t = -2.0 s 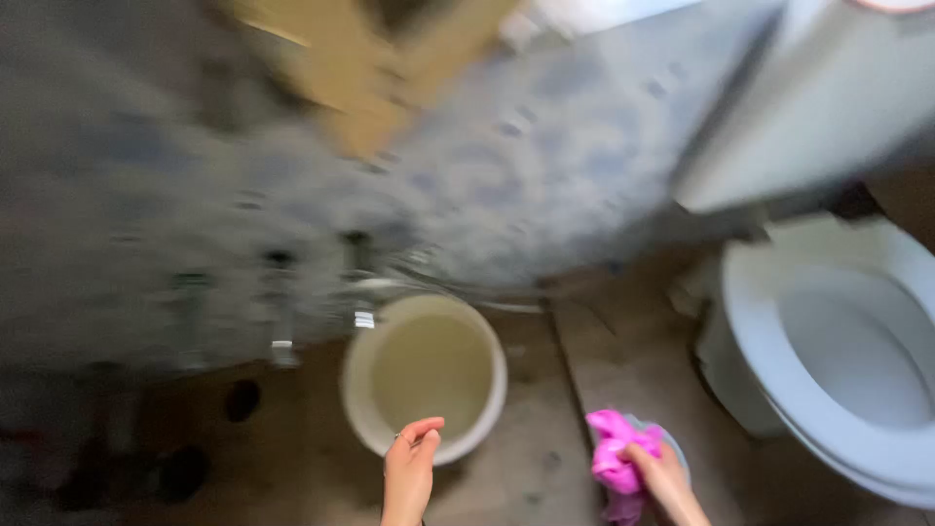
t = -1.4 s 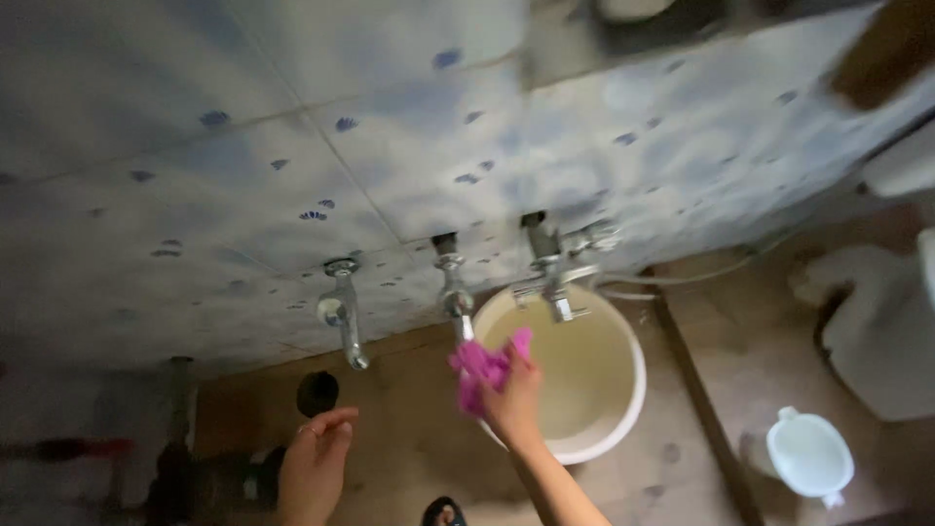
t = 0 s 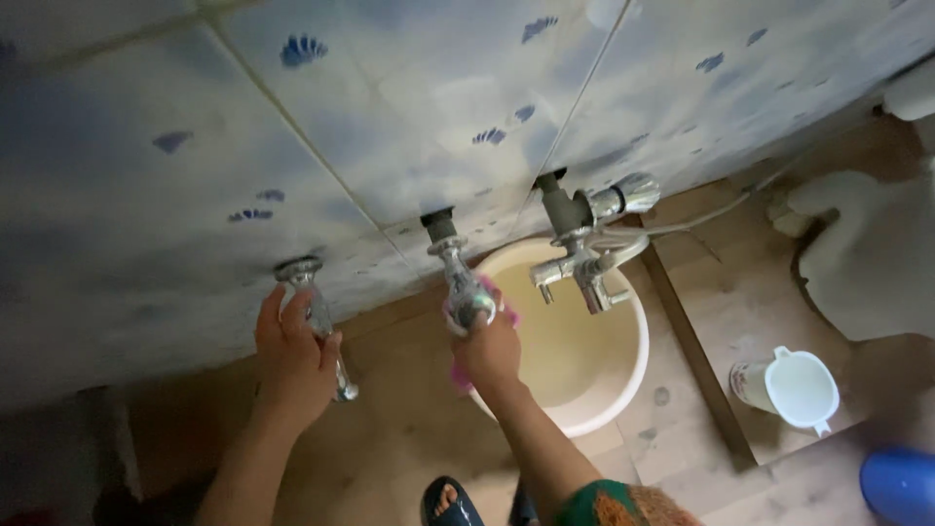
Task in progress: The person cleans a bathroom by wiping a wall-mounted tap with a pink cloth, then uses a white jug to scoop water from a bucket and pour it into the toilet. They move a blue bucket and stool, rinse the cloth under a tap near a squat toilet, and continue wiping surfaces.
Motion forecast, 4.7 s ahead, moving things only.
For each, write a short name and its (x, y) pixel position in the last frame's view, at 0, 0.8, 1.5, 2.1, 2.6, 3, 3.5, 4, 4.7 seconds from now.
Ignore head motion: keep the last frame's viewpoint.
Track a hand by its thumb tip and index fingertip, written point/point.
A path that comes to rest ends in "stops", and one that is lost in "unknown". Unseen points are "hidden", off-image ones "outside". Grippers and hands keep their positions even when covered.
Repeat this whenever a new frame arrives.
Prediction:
pink cloth: (467, 365) (453, 292) (445, 290) (441, 295) (449, 313) (485, 341) (444, 348) (506, 403) (424, 283)
left hand: (334, 334)/(305, 294) (339, 336)/(312, 297) (342, 334)/(315, 295) (341, 332)/(315, 293) (338, 337)/(313, 295) (339, 340)/(319, 301) (340, 340)/(319, 301) (342, 344)/(321, 305) (341, 356)/(315, 313)
right hand: (456, 339)/(487, 308) (444, 334)/(433, 288) (428, 274)/(446, 263) (432, 292)/(437, 273) (443, 306)/(438, 291) (510, 305)/(513, 284) (478, 321)/(474, 332) (540, 394)/(538, 391) (440, 294)/(425, 283)

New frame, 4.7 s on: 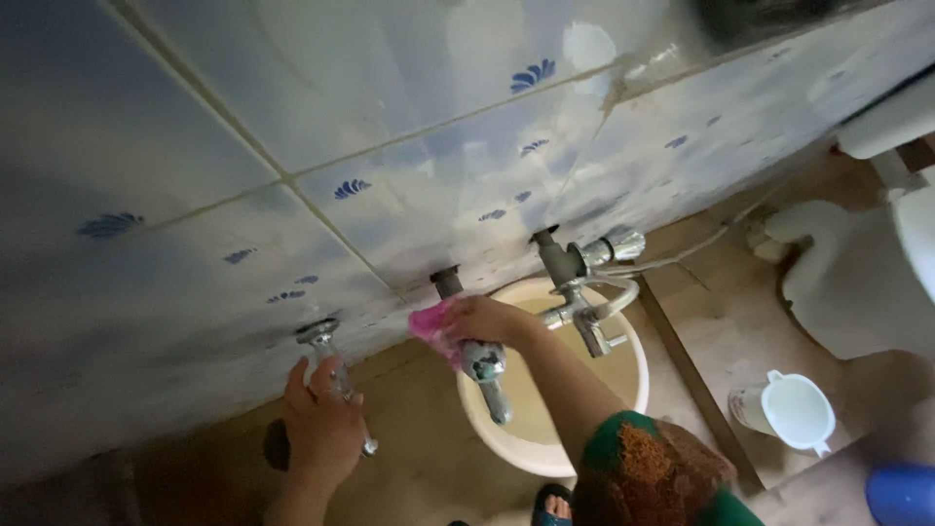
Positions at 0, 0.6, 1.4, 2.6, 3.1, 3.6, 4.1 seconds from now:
pink cloth: (434, 326) (450, 324) (525, 370) (620, 408) (557, 419) (377, 416) (344, 450)
left hand: (357, 402)/(331, 362) (353, 400)/(302, 361) (346, 396)/(321, 365) (486, 363)/(454, 332) (477, 418)/(426, 364) (315, 421)/(316, 362) (334, 382)/(342, 349)
right hand: (450, 336)/(435, 325) (453, 316)/(446, 311) (511, 397)/(494, 386) (610, 424)/(598, 425) (561, 436)/(558, 424) (350, 452)/(368, 423) (348, 384)/(355, 379)

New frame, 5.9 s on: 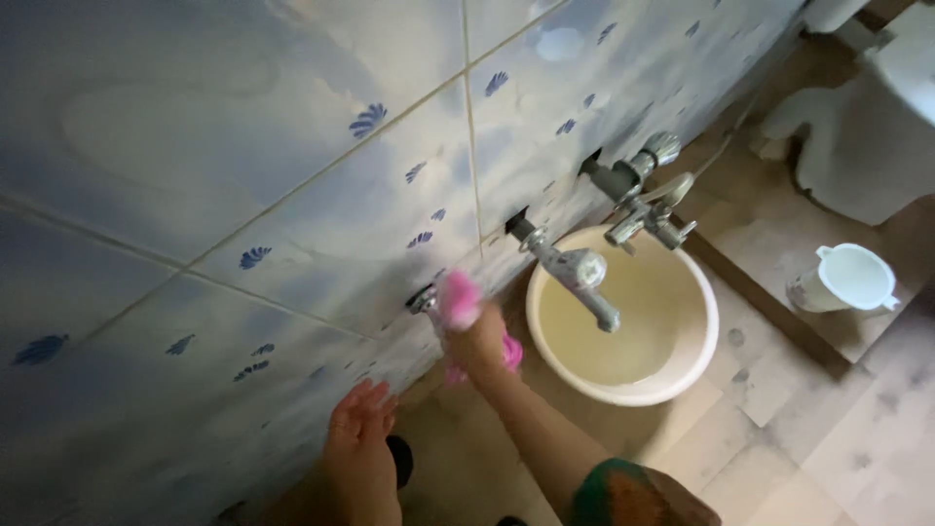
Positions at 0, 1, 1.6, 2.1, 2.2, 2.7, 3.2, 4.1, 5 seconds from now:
pink cloth: (467, 314) (535, 316) (436, 324) (480, 316) (492, 322) (511, 382) (707, 407) (754, 353) (754, 353)
white plastic jug: (846, 279) (846, 279) (846, 279) (846, 279) (846, 279) (846, 279) (846, 279) (825, 290) (637, 297)
left hand: (374, 404)/(369, 386) (546, 355)/(534, 349) (361, 428)/(355, 409) (463, 375)/(448, 345) (463, 368)/(457, 334) (469, 355)/(443, 325) (604, 354)/(611, 319) (764, 322)/(759, 316) (610, 374)/(600, 365)
right hand: (472, 314)/(474, 304) (541, 349)/(540, 327) (432, 328)/(443, 354) (490, 349)/(490, 350) (485, 365)/(492, 367) (516, 380)/(514, 387) (731, 446)/(748, 420) (851, 320)/(861, 319) (631, 336)/(628, 334)

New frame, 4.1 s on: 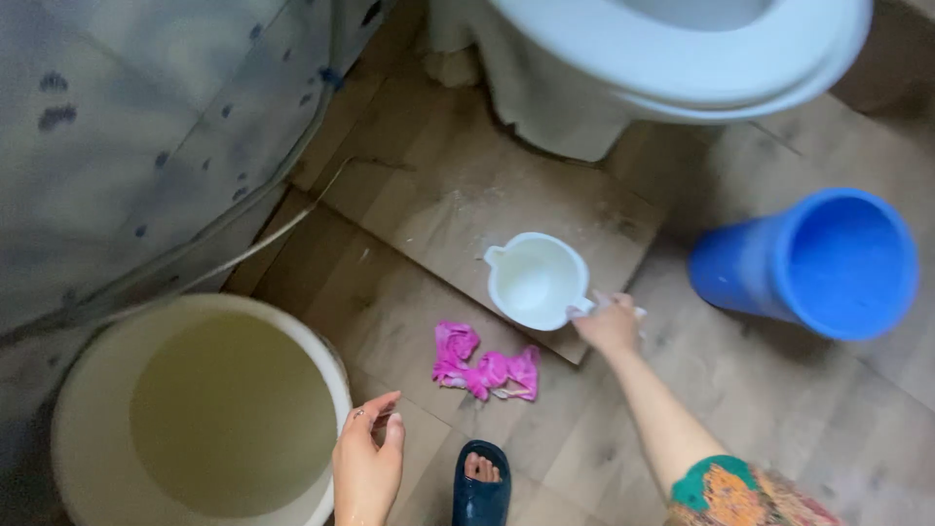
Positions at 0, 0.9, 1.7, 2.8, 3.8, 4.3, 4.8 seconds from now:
white plastic jug: (536, 282) (269, 379) (201, 496) hidden hidden hidden hidden
left hand: (392, 424)/(399, 401) outside outside unknown
right hand: (572, 312)/(591, 298) (294, 423)/(294, 417) (293, 470)/(297, 472) unknown

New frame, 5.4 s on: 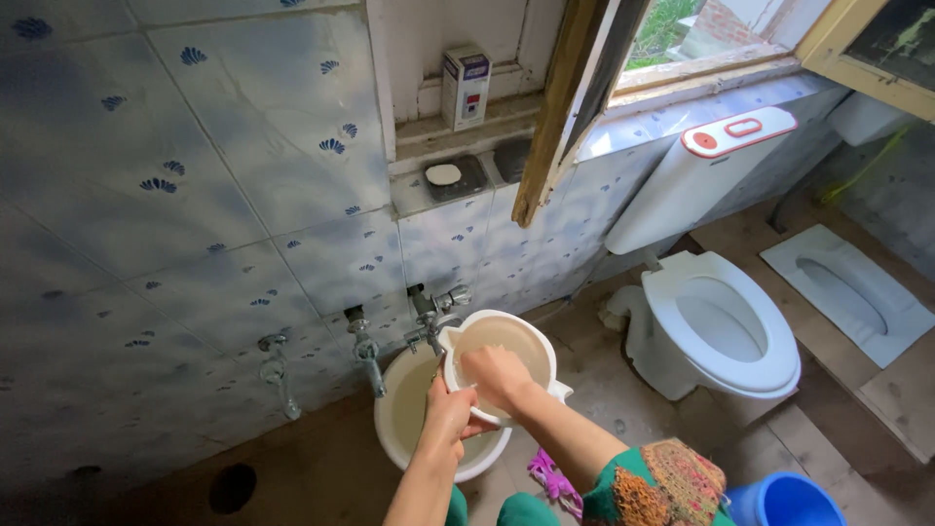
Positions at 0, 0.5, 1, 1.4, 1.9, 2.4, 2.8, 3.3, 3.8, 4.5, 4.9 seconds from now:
white plastic jug: (500, 365) (494, 366) (494, 368) (495, 370) (485, 371) (460, 367) (464, 371) (429, 341) (427, 368) (432, 347) (427, 332)
left hand: (467, 407)/(457, 353) (465, 405)/(454, 355) (463, 408)/(448, 352) (465, 407)/(452, 353) (455, 408)/(442, 358) (437, 401)/(428, 370) (397, 381)/(403, 389) (378, 329)/(381, 332) (371, 370)/(377, 364) (370, 374)/(376, 361) (368, 350)/(374, 363)
right hand: (481, 381)/(479, 379) (484, 378)/(488, 379) (481, 382)/(485, 382) (486, 378)/(489, 383) (478, 364)/(480, 358) (498, 378)/(507, 384) (496, 382)/(506, 384) (461, 348)/(467, 347) (441, 368)/(462, 366) (440, 339)/(467, 345) (441, 325)/(461, 340)

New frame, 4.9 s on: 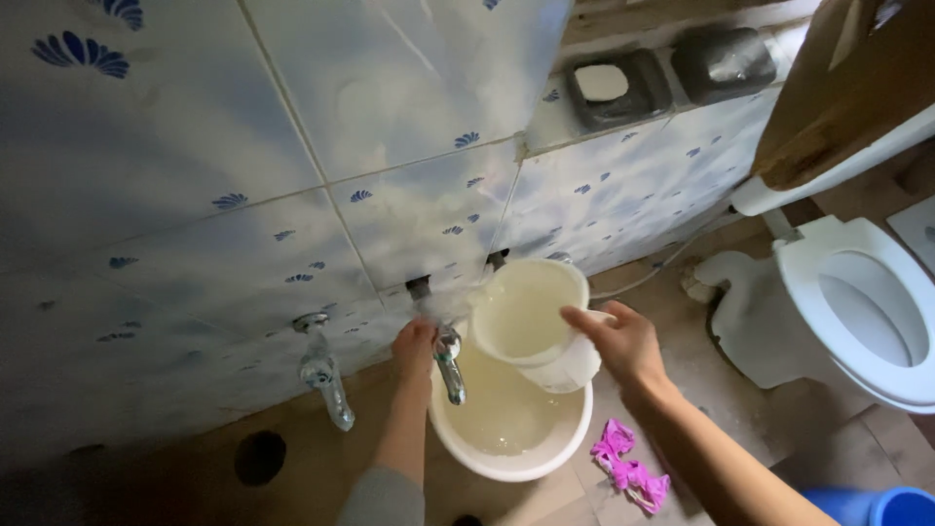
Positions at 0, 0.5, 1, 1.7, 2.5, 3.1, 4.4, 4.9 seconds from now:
white plastic jug: (535, 321) (475, 344) (427, 321) (379, 331) (382, 349) (378, 345) (534, 396) (498, 406)
left hand: (429, 325)/(438, 342) (330, 333)/(328, 322) (301, 358)/(310, 365) (312, 361)/(319, 350) (313, 376)/(329, 371) (345, 401)/(355, 399) (459, 329)/(453, 322) (455, 335)/(452, 328)
right hand: (559, 315)/(585, 336) (480, 335)/(521, 327) (424, 300)/(460, 303) (387, 324)/(414, 312) (392, 345)/(415, 322) (379, 380)/(385, 355) (528, 405)/(535, 407) (516, 409)/(519, 418)

